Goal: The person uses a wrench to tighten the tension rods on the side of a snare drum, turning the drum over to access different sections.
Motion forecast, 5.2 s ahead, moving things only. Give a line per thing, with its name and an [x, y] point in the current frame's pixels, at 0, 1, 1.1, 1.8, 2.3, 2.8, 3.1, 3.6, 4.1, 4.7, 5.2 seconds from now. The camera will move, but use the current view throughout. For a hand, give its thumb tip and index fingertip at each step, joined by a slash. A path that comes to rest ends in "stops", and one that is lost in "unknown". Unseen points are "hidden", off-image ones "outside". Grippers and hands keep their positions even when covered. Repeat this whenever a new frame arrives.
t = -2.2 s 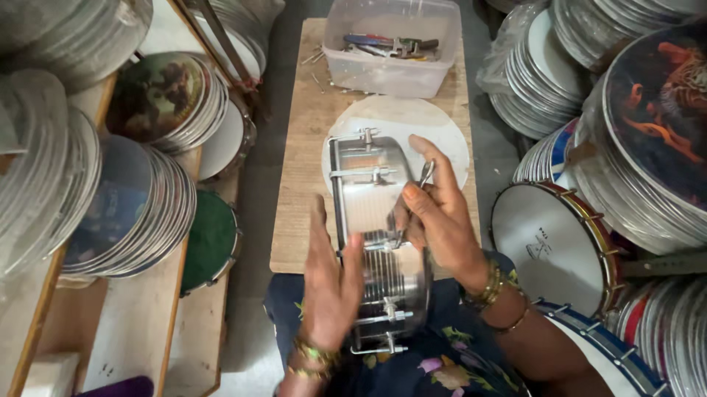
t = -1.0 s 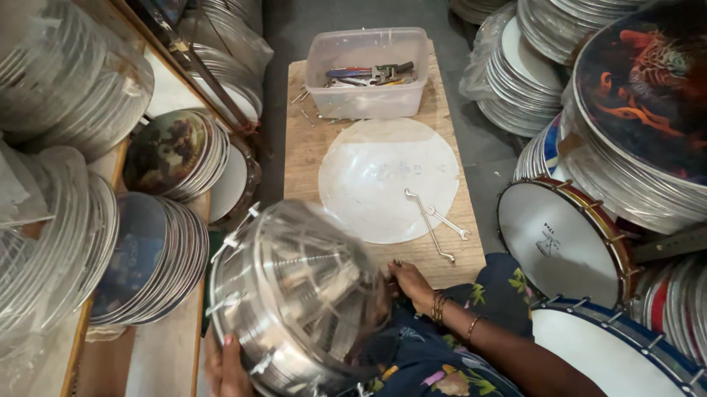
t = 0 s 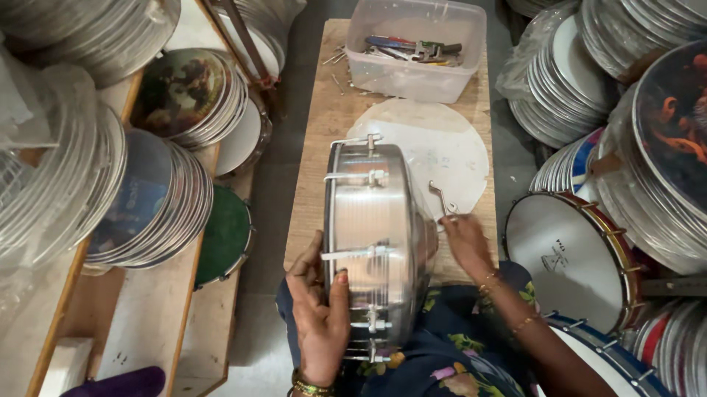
steel snare drum: [378, 249] [376, 247] [377, 248] [378, 239] [374, 226] [375, 224] [375, 228] [375, 227] [378, 230] stops
silver open-end wrench: [447, 222] [460, 299] [448, 299] [465, 316] [438, 349] [440, 318] [433, 296] [430, 335] [500, 312] [435, 212] [436, 232]
left hand: [340, 276]/[315, 248] [362, 295]/[336, 261] [363, 295]/[335, 261] [363, 293]/[334, 257] [367, 289]/[340, 252] [371, 287]/[342, 251] [371, 288]/[342, 250] [371, 288]/[342, 250] [373, 294]/[342, 256] stops
right hand: [442, 219]/[442, 220] [463, 305]/[467, 292] [446, 304]/[453, 300] [498, 318]/[487, 297] [442, 372]/[443, 371] [439, 317]/[440, 298] [428, 294]/[421, 273] [426, 358]/[438, 352] [517, 331]/[541, 307] [439, 189]/[431, 166] [439, 221]/[444, 187]

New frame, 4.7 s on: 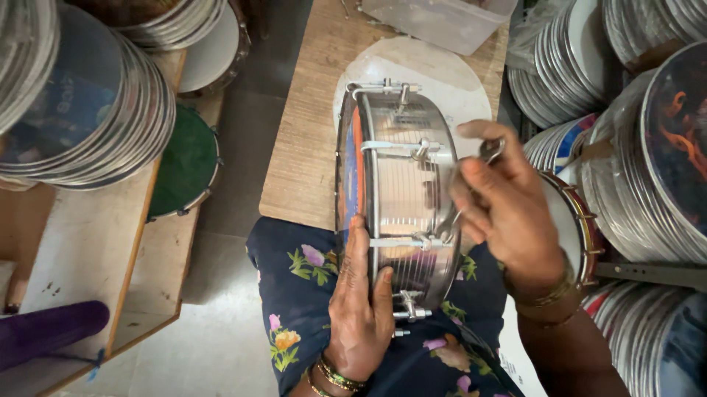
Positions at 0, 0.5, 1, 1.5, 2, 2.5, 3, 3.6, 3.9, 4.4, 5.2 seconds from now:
silver open-end wrench: [473, 187] [475, 211] [484, 268] [472, 281] [497, 285] [511, 251] [497, 205] [487, 208] [482, 252] [475, 282] [468, 211]
right hand: [485, 162]/[478, 134] [480, 199]/[496, 161] [473, 250]/[488, 230] [469, 282]/[475, 282] [485, 269]/[512, 250] [515, 239]/[554, 208] [509, 186]/[521, 151] [490, 187]/[497, 150] [469, 237]/[488, 209] [472, 264]/[495, 250] [459, 195]/[460, 154]

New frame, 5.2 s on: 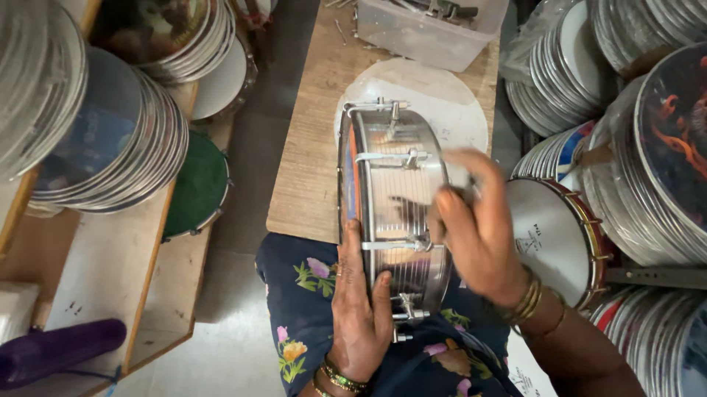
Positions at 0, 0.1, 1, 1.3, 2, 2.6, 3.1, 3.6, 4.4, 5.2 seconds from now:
silver open-end wrench: [453, 210] [441, 195] [470, 253] [450, 200] [463, 254] [487, 243] [437, 193] [460, 227] [464, 253] [456, 263]
right hand: [444, 195]/[442, 157] [444, 178]/[436, 145] [473, 240]/[496, 217] [446, 182]/[441, 148] [461, 248]/[472, 221] [468, 239]/[483, 207] [436, 176]/[424, 146] [450, 226]/[457, 189] [450, 252]/[461, 223] [440, 260]/[448, 240]

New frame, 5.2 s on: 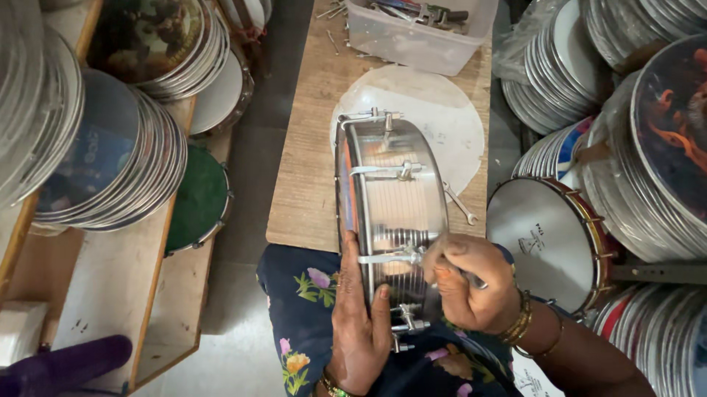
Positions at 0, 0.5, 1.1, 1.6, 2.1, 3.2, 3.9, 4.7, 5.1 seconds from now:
silver open-end wrench: [455, 268] [434, 208] [457, 247] [474, 244] [448, 285] [460, 232] [450, 226] [439, 201] [462, 232]
right hand: [439, 266]/[445, 245] [430, 185]/[417, 153] [446, 239]/[449, 203] [461, 236]/[469, 194] [439, 302]/[443, 310] [450, 230]/[459, 187] [443, 220]/[455, 185] [423, 185]/[419, 153] [455, 228]/[467, 199]

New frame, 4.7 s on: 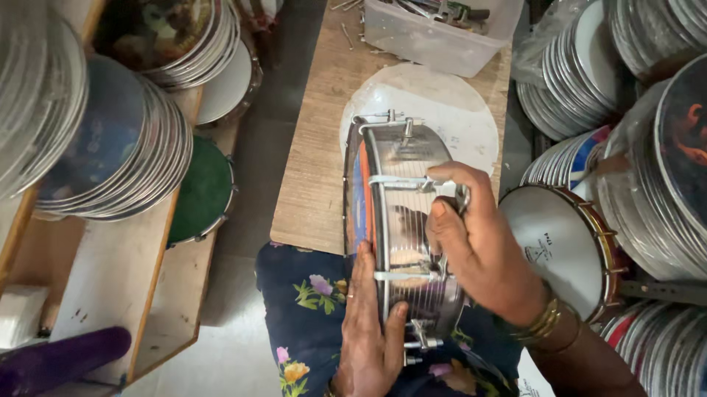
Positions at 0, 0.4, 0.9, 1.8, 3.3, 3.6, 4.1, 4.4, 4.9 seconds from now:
steel snare drum: [402, 234] [399, 240] [396, 228] [398, 236] [397, 239] [386, 263] [351, 261] [311, 264] [324, 249]
silver open-end wrench: [453, 223] [477, 260] [472, 293] [462, 218] [529, 217] [506, 239] hidden hidden hidden
left hand: [397, 302]/[362, 252] [390, 299]/[355, 251] [390, 297]/[355, 249] [387, 298]/[352, 249] [380, 287]/[341, 235] [375, 213]/[308, 164] [305, 263]/[271, 213] [233, 277]/[207, 237] [251, 294]/[217, 248]
right hand: [437, 205]/[434, 171] [470, 255]/[485, 227] [467, 289]/[475, 279] [457, 201]/[447, 172] [545, 196]/[551, 149] [517, 213]/[517, 181] [412, 235]/[411, 247] [390, 238]/[388, 256] [392, 223]/[387, 228]

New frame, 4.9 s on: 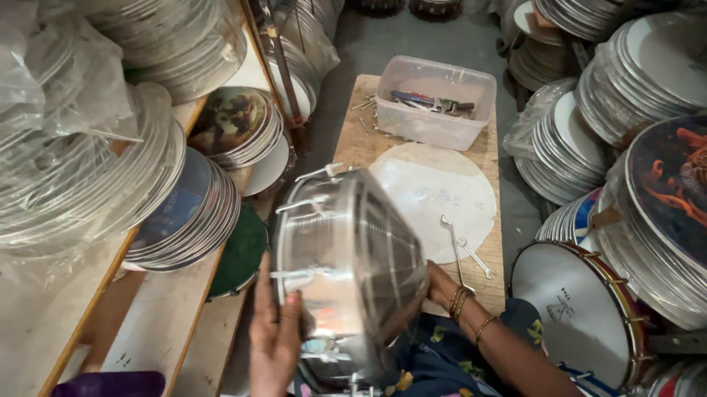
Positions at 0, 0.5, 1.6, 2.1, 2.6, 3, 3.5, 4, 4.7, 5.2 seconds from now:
steel snare drum: [348, 278] [391, 272] [407, 250] stops
silver open-end wrench: hidden hidden [463, 288] [478, 224] [435, 225] [449, 272] [443, 230] [450, 270] [464, 262] [440, 221]
left hand: [293, 297]/[268, 261] [361, 291]/[330, 254] [399, 287]/[376, 263] [396, 286]/[374, 264] [396, 287]/[374, 264] [394, 286]/[372, 263] [394, 286]/[371, 261] [398, 286]/[371, 255] stops
right hand: [407, 263]/[402, 267] [430, 246]/[426, 246] [469, 296]/[462, 279] [481, 213]/[483, 186] [432, 209]/[420, 193] [450, 277]/[455, 263] [437, 224]/[435, 200] [454, 270]/[452, 258] [456, 257]/[462, 240] [436, 201]/[426, 183]

